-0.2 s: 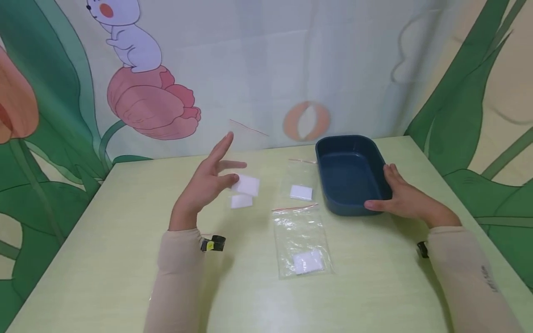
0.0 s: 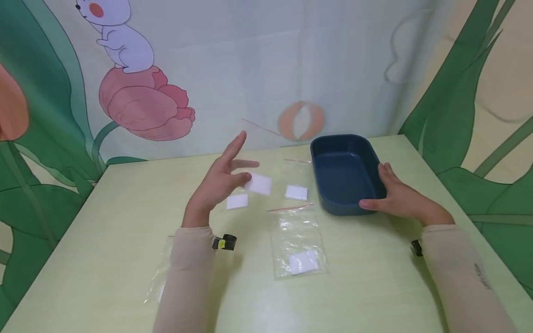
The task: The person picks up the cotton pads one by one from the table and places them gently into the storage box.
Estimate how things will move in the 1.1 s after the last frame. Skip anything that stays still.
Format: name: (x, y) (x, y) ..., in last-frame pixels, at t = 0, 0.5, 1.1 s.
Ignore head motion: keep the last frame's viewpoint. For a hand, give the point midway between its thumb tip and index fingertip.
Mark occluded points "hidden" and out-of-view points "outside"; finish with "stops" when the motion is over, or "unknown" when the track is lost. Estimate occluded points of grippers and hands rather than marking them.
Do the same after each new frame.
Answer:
small zip bag with cotton pad: (261, 161) (292, 156) (319, 149)
left hand: (250, 155) (280, 151) (307, 144)

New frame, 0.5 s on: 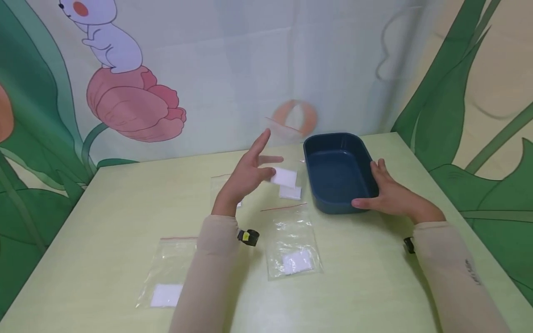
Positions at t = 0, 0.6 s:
small zip bag with cotton pad: (284, 155) (312, 148)
left hand: (272, 151) (299, 143)

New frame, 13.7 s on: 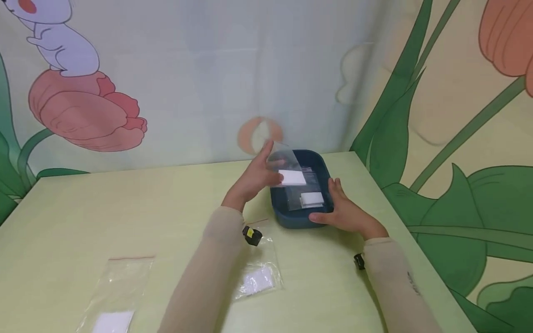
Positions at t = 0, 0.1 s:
small zip bag with cotton pad: (285, 165) (296, 165)

